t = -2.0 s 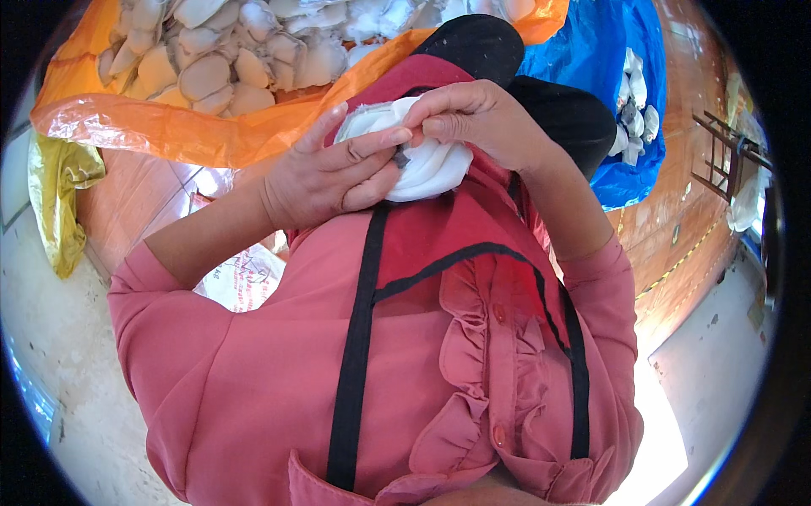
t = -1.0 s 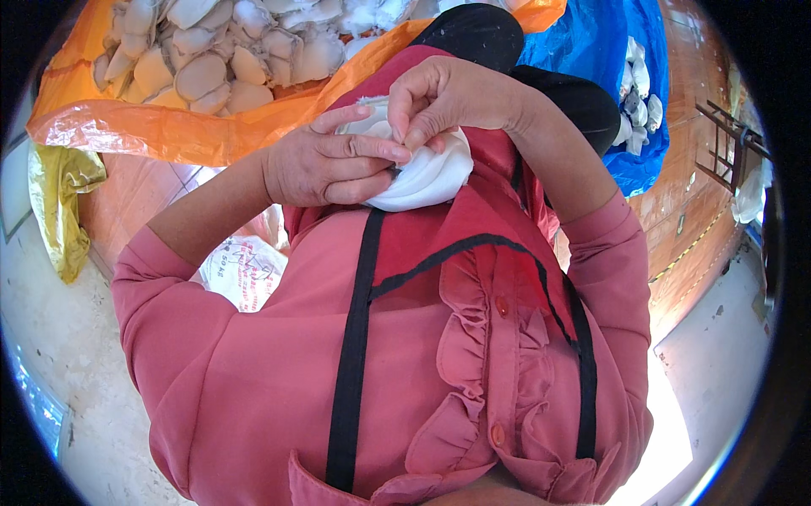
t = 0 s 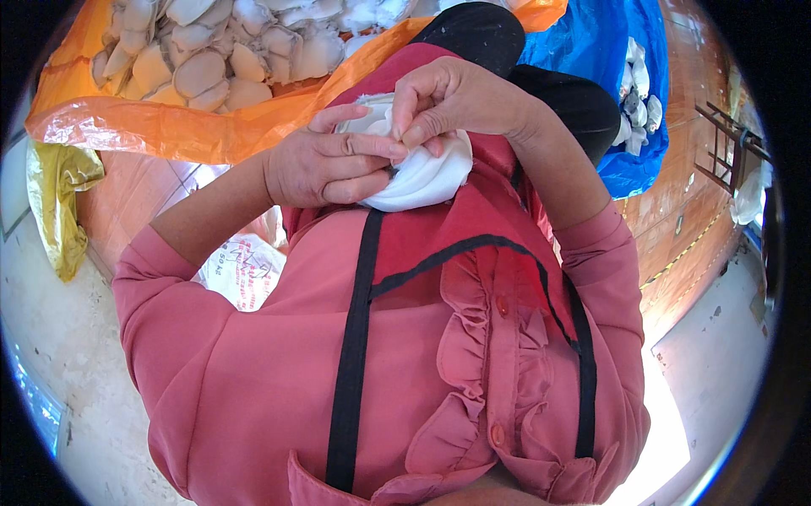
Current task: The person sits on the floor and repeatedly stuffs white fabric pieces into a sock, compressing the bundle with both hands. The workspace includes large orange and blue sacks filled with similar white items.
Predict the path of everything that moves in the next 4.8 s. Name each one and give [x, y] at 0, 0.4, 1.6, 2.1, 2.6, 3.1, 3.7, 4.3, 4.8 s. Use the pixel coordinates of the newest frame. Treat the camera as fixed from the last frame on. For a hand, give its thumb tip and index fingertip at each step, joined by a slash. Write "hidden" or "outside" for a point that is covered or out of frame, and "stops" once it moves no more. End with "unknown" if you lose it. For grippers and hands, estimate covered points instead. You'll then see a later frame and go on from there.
white fabric sock bundle: [409, 157] [408, 157] [408, 157] [407, 156] [408, 156] [408, 154] [412, 149] [414, 130] [413, 116]
left hand: [365, 176]/[378, 184] [369, 173]/[380, 183] [368, 172]/[376, 182] [368, 170]/[377, 180] [368, 170]/[377, 181] [367, 168]/[375, 178] [371, 164]/[389, 160] [368, 147]/[407, 138] [375, 125]/[401, 122]
right hand: [405, 140]/[399, 138] [404, 135]/[398, 135] [401, 133]/[390, 131] [402, 132]/[393, 128] [400, 130]/[393, 122] [400, 131]/[394, 114] [438, 180]/[414, 147] [447, 162]/[420, 128] [429, 137]/[421, 113]

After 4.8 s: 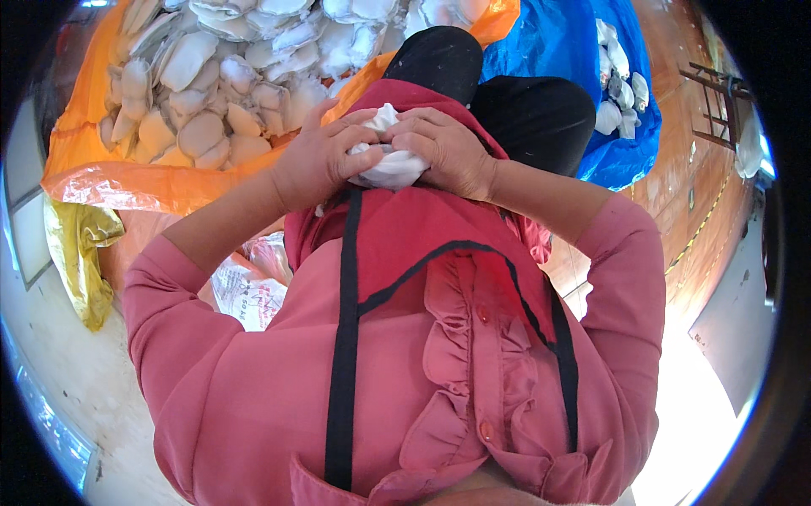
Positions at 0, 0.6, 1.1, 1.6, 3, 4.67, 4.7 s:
white fabric sock bundle: [387, 151] [416, 147] [423, 144] [420, 131] [396, 104] [430, 26] [429, 27]
left hand: [356, 165]/[376, 158] [382, 175]/[401, 164] [398, 154]/[395, 103] [403, 130]/[386, 112] [388, 84]/[373, 81] [426, 72]/[398, 33] [425, 66]/[397, 28]
right hand: [406, 167]/[393, 146] [435, 171]/[415, 152] [440, 144]/[436, 144] [443, 137]/[435, 131] [400, 130]/[388, 125] [433, 44]/[422, 30] [430, 42]/[419, 28]

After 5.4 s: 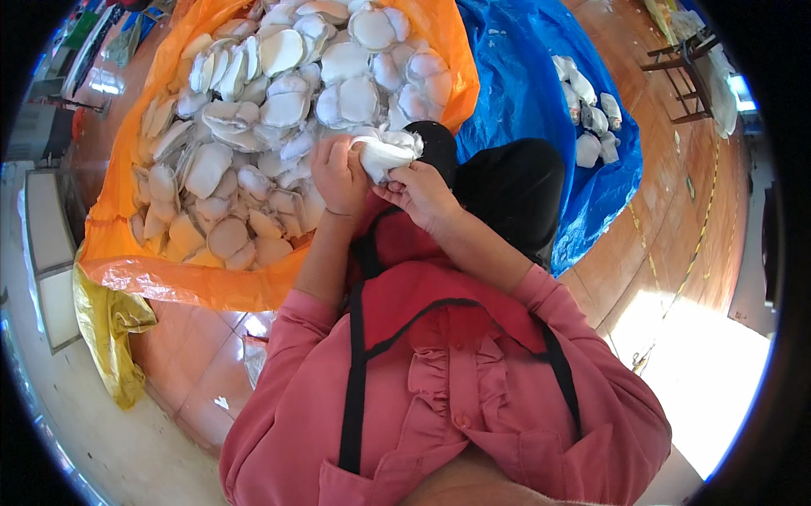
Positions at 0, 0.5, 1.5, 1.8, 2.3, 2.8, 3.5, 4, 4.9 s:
white fabric sock bundle: [387, 153] [402, 155] [402, 184] [416, 180] [427, 172] [408, 153] [403, 144] [395, 143] [418, 162]
left hand: [357, 144]/[353, 140] [394, 171]/[401, 158] [392, 200]/[412, 166] [403, 196]/[425, 157] [416, 192]/[435, 150] [416, 167]/[433, 133] [410, 145]/[435, 102] [428, 178]/[428, 129] [422, 186]/[428, 150]
right hand: [389, 174]/[386, 169] [407, 174]/[399, 171] [418, 196]/[416, 197] [436, 191]/[432, 189] [452, 184]/[451, 186] [447, 161]/[448, 140] [431, 155]/[445, 141] [413, 160]/[411, 165] [418, 170]/[430, 174]

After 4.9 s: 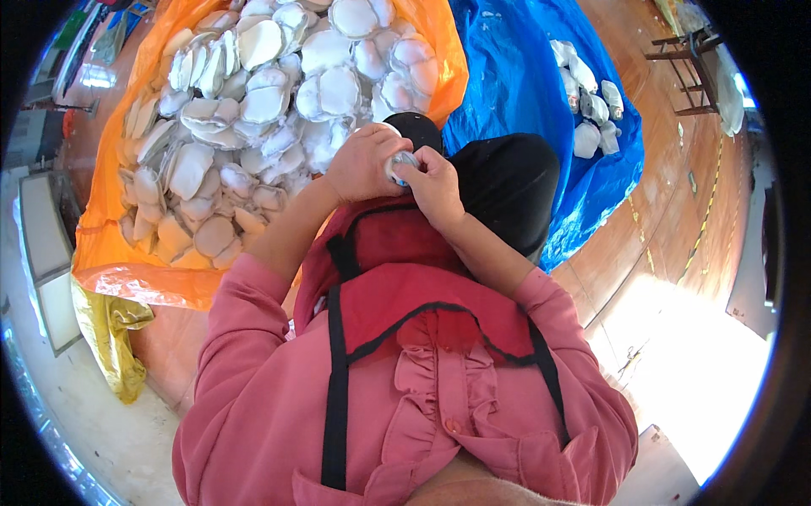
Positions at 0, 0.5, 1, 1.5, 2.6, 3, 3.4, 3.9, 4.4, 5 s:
white fabric sock bundle: [397, 161] [398, 169] [406, 159] [410, 154] [410, 149] [410, 142] [417, 144] [405, 229] [426, 241] [430, 269]
left hand: [401, 186]/[407, 148] [402, 191]/[408, 158] [411, 169]/[408, 137] [413, 167]/[411, 135] [415, 167]/[406, 131] [416, 154]/[408, 130] [413, 160]/[411, 137] [430, 257]/[424, 222] [455, 244]/[434, 222] [443, 259]/[412, 245]
right hand: [396, 170]/[411, 173] [403, 174]/[412, 180] [405, 141]/[413, 149] [410, 149]/[422, 153] [410, 127]/[422, 131] [422, 136]/[423, 146] [436, 144]/[443, 135] [429, 212]/[443, 198] [449, 203]/[446, 205] [455, 224]/[454, 221]

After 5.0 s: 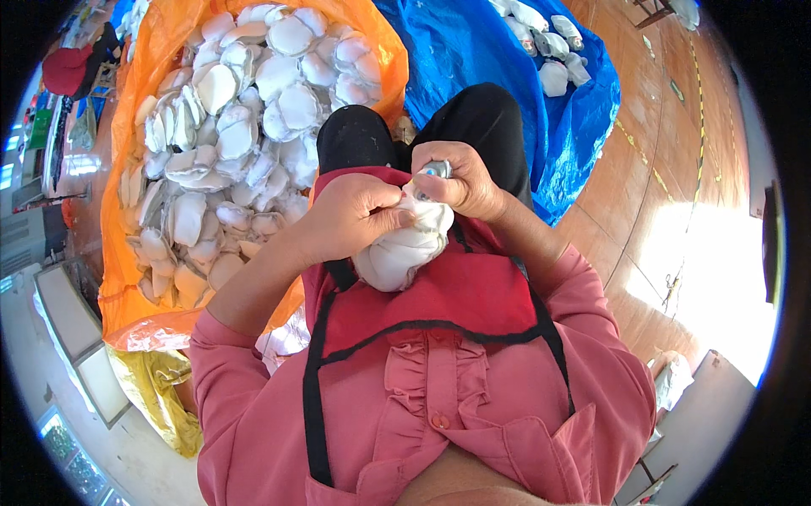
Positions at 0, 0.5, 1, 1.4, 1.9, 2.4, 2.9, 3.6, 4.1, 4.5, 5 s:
white fabric sock bundle: [405, 237] [406, 260] [381, 209] [373, 208] [363, 208] [362, 213] [359, 217] [364, 229] [359, 231] [357, 232] [349, 234]
left hand: [414, 223]/[382, 218] [400, 269]/[375, 268] [375, 208]/[365, 184] [362, 206]/[347, 189] [342, 202]/[330, 196] [339, 202]/[329, 191] [345, 200]/[332, 193] [348, 208]/[336, 206] [345, 238]/[339, 220] [338, 236]/[332, 222] [327, 238]/[320, 229]
right hand: [415, 185]/[417, 184] [399, 207]/[398, 219] [366, 162]/[383, 164] [345, 163]/[354, 165] [369, 197]/[361, 181] [359, 205]/[364, 187] [362, 203]/[364, 185] [362, 210]/[368, 206] [357, 212]/[368, 207] [376, 217]/[362, 212] [348, 234]/[346, 217]

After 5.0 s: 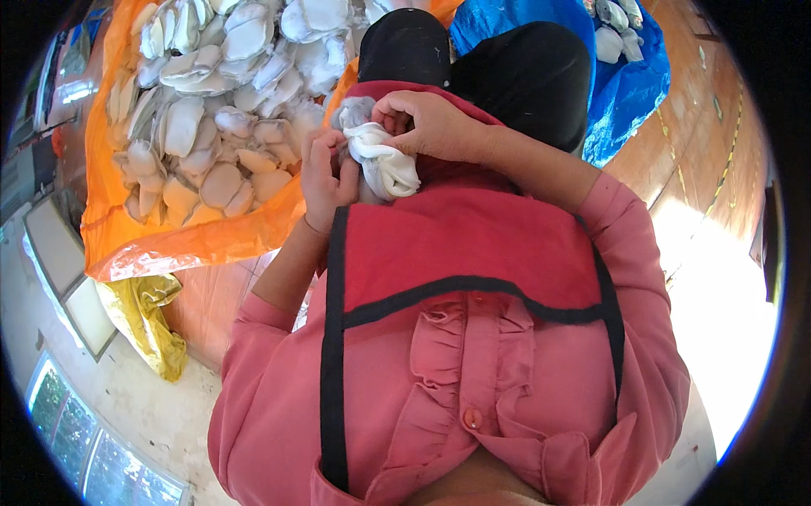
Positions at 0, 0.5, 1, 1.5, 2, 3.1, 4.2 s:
white fabric sock bundle: [378, 151] [372, 155] [371, 153] [376, 152] [374, 157] [396, 147] [401, 153]
left hand: [350, 151]/[343, 140] [357, 158]/[341, 138] [356, 164]/[348, 141] [355, 160]/[350, 154] [339, 142]/[342, 125] [382, 167]/[361, 170] [399, 138]/[374, 124]
right hand: [378, 150]/[377, 130] [378, 155]/[382, 138] [378, 156]/[387, 143] [388, 139]/[374, 118] [372, 138]/[347, 112] [392, 104]/[399, 107] [405, 122]/[405, 115]

